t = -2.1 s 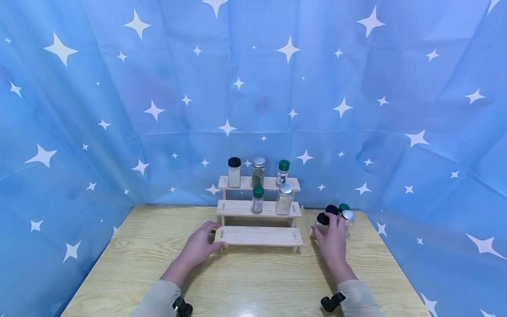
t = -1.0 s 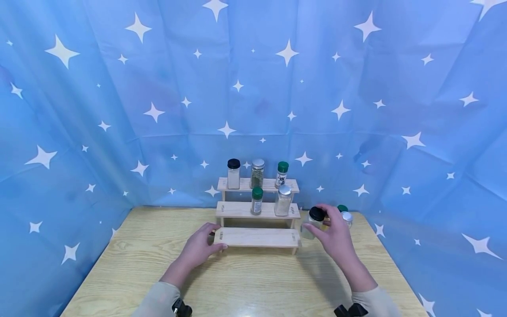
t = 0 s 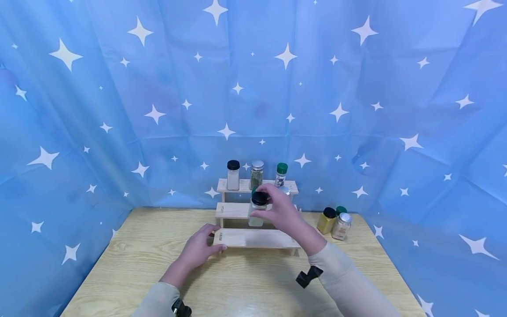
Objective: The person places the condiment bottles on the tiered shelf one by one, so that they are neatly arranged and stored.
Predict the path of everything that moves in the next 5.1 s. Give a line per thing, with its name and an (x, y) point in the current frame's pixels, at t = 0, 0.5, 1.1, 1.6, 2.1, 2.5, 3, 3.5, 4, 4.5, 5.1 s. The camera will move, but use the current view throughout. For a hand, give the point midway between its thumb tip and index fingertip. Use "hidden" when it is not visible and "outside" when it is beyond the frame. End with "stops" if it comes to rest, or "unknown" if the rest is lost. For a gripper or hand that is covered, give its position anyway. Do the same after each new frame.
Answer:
black-capped jar of pale green spice: (258, 209) (240, 202) (231, 201) stops
right hand: (259, 204) (240, 196) (233, 196) (233, 198) (233, 196) (238, 194) (269, 199) (308, 209) (343, 212) (349, 219) (347, 222)

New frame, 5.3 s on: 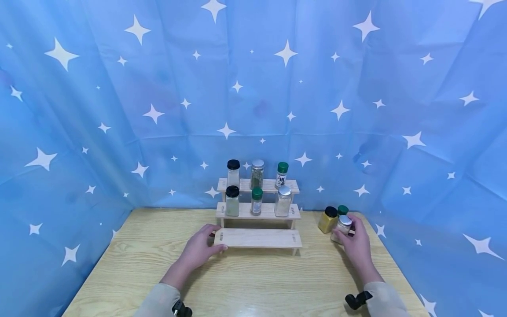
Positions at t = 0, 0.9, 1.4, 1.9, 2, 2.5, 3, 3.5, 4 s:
silver-capped jar of beige spice: (341, 229) (308, 225) (281, 225) (257, 227) (254, 227) (238, 228) (232, 229) stops
right hand: (348, 222) (314, 220) (284, 221) (260, 222) (256, 223) (240, 223) (234, 223) (235, 224) (243, 225)

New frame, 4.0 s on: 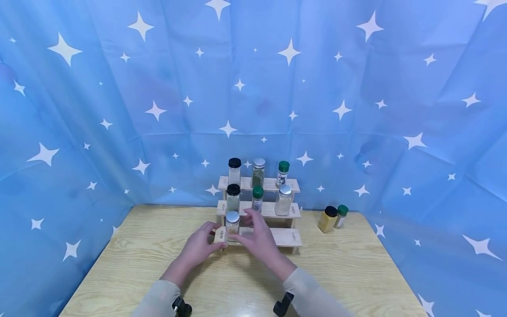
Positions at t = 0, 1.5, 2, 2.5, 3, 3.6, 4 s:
black-capped jar of yellow spice: (327, 219) (327, 219) (328, 219) (328, 221) (328, 221) (311, 223) (291, 227)
right hand: (244, 223) (339, 214) (336, 214) (335, 215) (333, 215) (315, 218) (296, 221)

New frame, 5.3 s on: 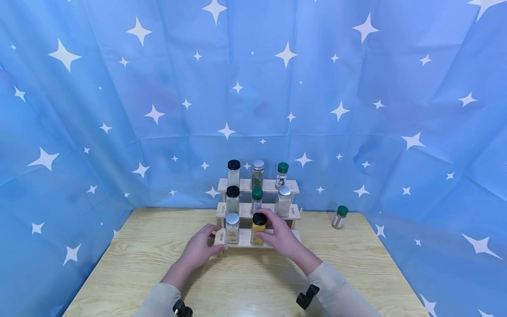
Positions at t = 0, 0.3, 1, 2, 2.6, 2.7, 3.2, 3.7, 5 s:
small green-capped shaker: (339, 217) (339, 217) (339, 217) (339, 217) (342, 217) (342, 216) (341, 217) (333, 219) (286, 230)
right hand: (261, 224) (260, 226) (266, 224) (348, 211) (349, 212) (348, 211) (346, 212) (336, 214) (289, 227)

